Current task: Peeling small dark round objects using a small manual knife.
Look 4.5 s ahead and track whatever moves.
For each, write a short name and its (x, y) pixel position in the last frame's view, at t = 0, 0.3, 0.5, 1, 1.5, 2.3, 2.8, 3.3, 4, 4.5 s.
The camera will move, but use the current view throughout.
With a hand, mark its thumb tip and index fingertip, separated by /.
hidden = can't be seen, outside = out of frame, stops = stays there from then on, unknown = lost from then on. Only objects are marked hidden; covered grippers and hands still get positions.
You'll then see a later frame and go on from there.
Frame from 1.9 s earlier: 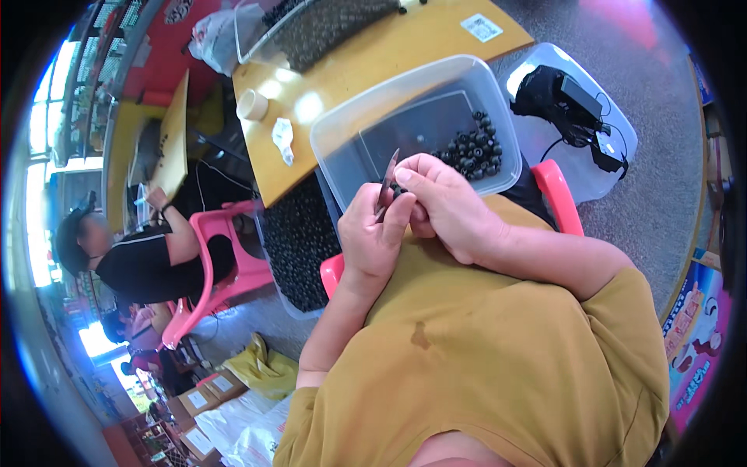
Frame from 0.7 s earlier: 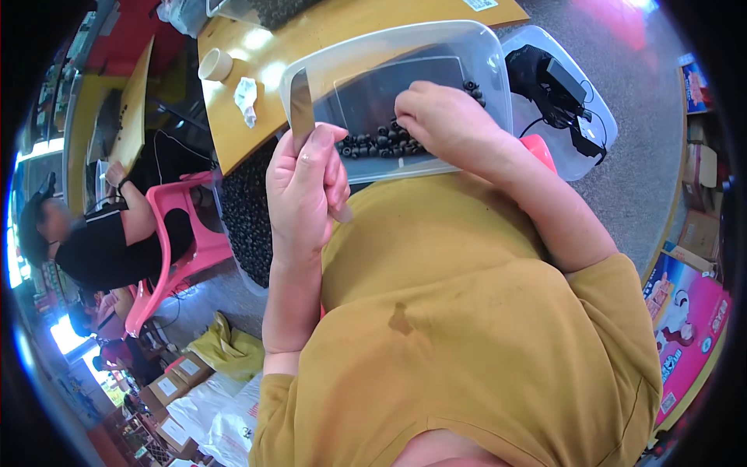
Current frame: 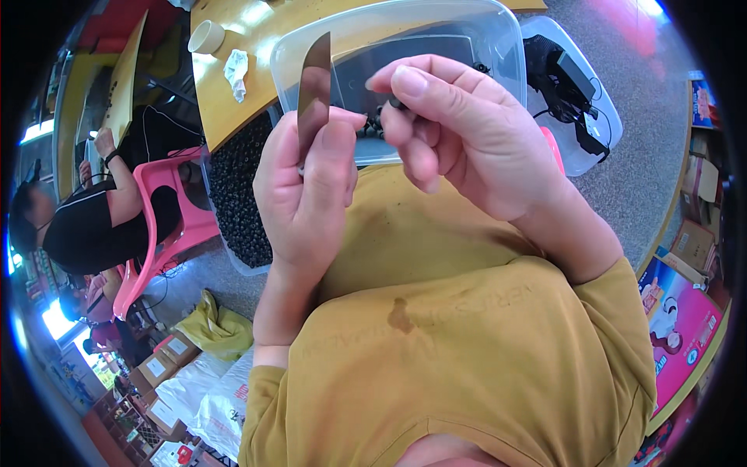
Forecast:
small steel knife: (312, 134) (336, 136) (312, 129) (301, 139) (336, 120) (371, 183) (369, 196) (371, 204) (356, 137) outside
small black bead: (398, 102) (372, 128) (365, 114) (372, 112) (381, 116) (380, 156) (377, 168) (378, 174) (377, 139) hidden
small black bead: hidden hidden (407, 151) (410, 146) (423, 149) hidden hidden hidden hidden hidden
left hand: (331, 120)/(354, 122) (380, 143)/(358, 119) (357, 122)/(343, 103) (327, 131)/(326, 126) (342, 134)/(357, 139) (407, 167)/(363, 179) (408, 182)/(355, 185) (405, 188)/(350, 183) (395, 137)/(360, 150) unknown
right hand: (411, 73)/(381, 87) (388, 89)/(377, 120) (387, 102)/(351, 111) (389, 100)/(353, 101) (402, 89)/(364, 97) (387, 111)/(376, 148) (379, 123)/(376, 159) (376, 134)/(375, 172) (379, 107)/(373, 134) (401, 111)/(397, 102)

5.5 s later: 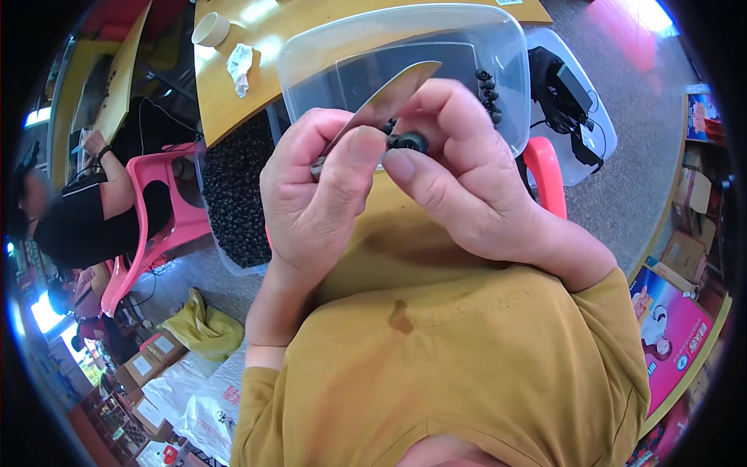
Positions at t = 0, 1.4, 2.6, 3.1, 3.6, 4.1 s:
small steel knife: (350, 131) (357, 141) (363, 170) (373, 208) (378, 199) (369, 206)
small black bead: (410, 144) (405, 133) (395, 168) (390, 176) (388, 174) (385, 179)
left hand: (358, 127)/(370, 131) (364, 147)/(366, 146) (422, 194)/(368, 174) (417, 200)/(366, 200) (415, 191)/(364, 198) (414, 193)/(358, 202)
right hand: (398, 162)/(373, 119) (417, 133)/(357, 115) (419, 147)/(382, 141) (418, 154)/(388, 164) (411, 142)/(383, 160) (410, 143)/(379, 166)

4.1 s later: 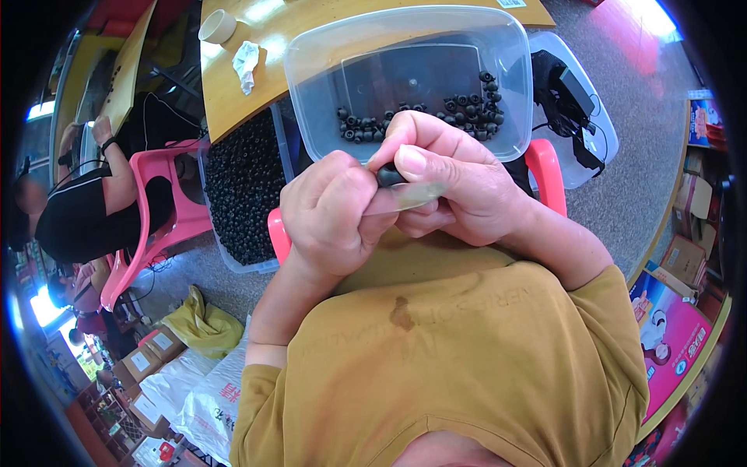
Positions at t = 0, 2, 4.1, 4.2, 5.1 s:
small steel knife: (373, 203) outside (388, 187) stops
left hand: (418, 191)/(362, 199) outside (423, 177)/(376, 184) (423, 178)/(375, 184) (428, 183)/(376, 187)
right hand: (415, 141)/(384, 163) (438, 137)/(447, 125) (411, 122)/(395, 154) (411, 122)/(395, 154) (406, 126)/(405, 158)

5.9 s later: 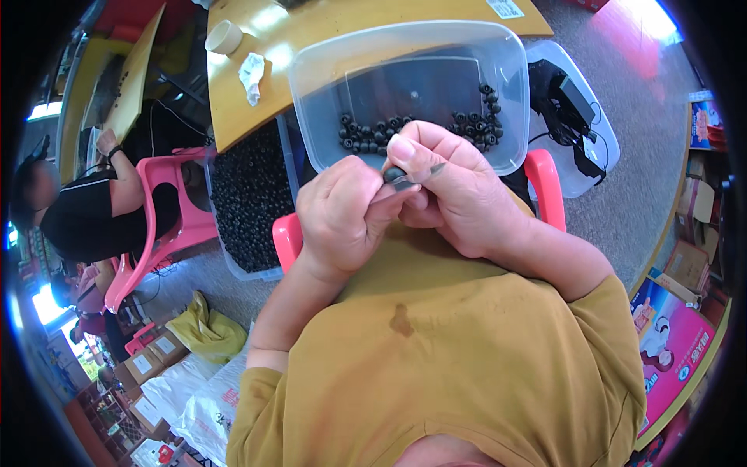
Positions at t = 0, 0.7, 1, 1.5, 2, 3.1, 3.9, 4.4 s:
small steel knife: (383, 191) outside (313, 21) (370, 123) (377, 164) (399, 195) (293, 26) (290, 38)
small black bead: hidden hidden hidden (419, 119) (411, 151) (400, 168) hidden hidden
right hand: (405, 139)/(402, 165) (421, 155)/(432, 145) (434, 155)/(440, 150) (422, 91)/(409, 100) (430, 116)/(391, 129) (416, 139)/(393, 159) (409, 133)/(411, 123) (416, 143)/(419, 134)

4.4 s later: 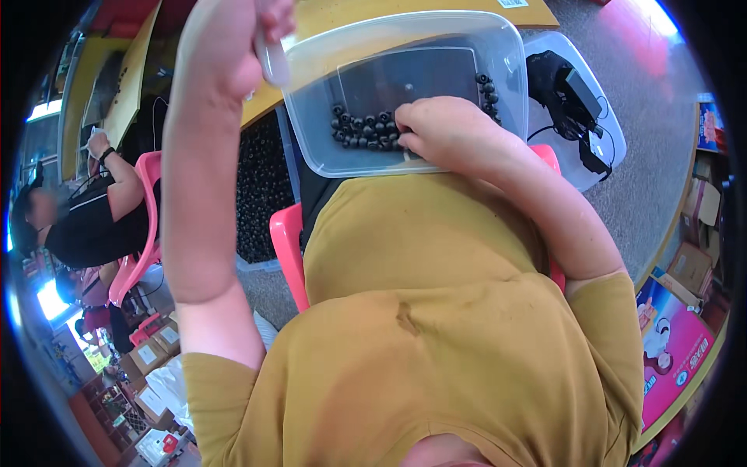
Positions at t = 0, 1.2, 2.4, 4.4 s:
small steel knife: (267, 41) (385, 164) (389, 202) (235, 7)
small black bead: hidden (393, 150) (389, 176) hidden
left hand: outside (426, 170)/(370, 167) (409, 186)/(362, 194) outside
right hand: (410, 139)/(413, 130) (419, 102)/(388, 139) (406, 123)/(395, 163) (418, 146)/(427, 135)

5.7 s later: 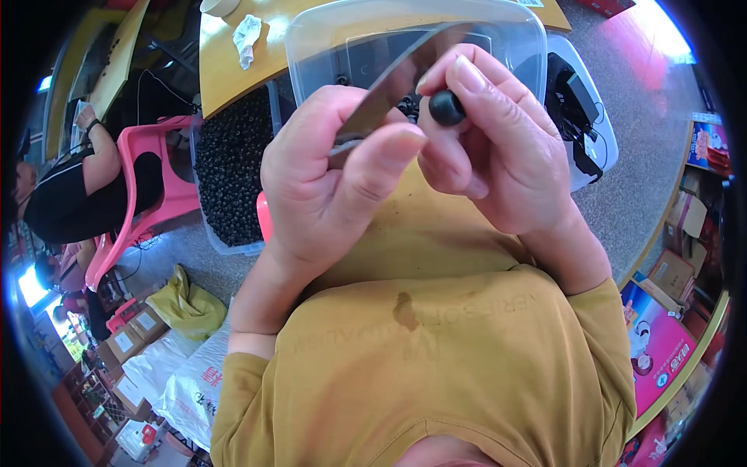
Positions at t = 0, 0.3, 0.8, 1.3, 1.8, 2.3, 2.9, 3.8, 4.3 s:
small steel knife: (364, 117) (386, 133) (408, 161) (399, 171) (394, 184) (385, 165) (389, 160) (371, 57) outside
small black bead: (446, 107) (429, 127) (412, 140) (408, 147) (404, 159) (397, 154) (406, 159) (410, 79) hidden
left hand: (406, 134)/(390, 112) (454, 160)/(401, 131) (433, 162)/(382, 166) (432, 168)/(376, 170) (428, 179)/(370, 177) (436, 175)/(371, 172) (433, 174)/(370, 173) (400, 50)/(403, 56) unknown
right hand: (471, 67)/(416, 86) (452, 82)/(412, 119) (429, 87)/(408, 131) (424, 94)/(404, 141) (414, 102)/(398, 150) (410, 108)/(397, 143) (412, 97)/(402, 144) (433, 72)/(423, 82) (394, 134)/(409, 121)

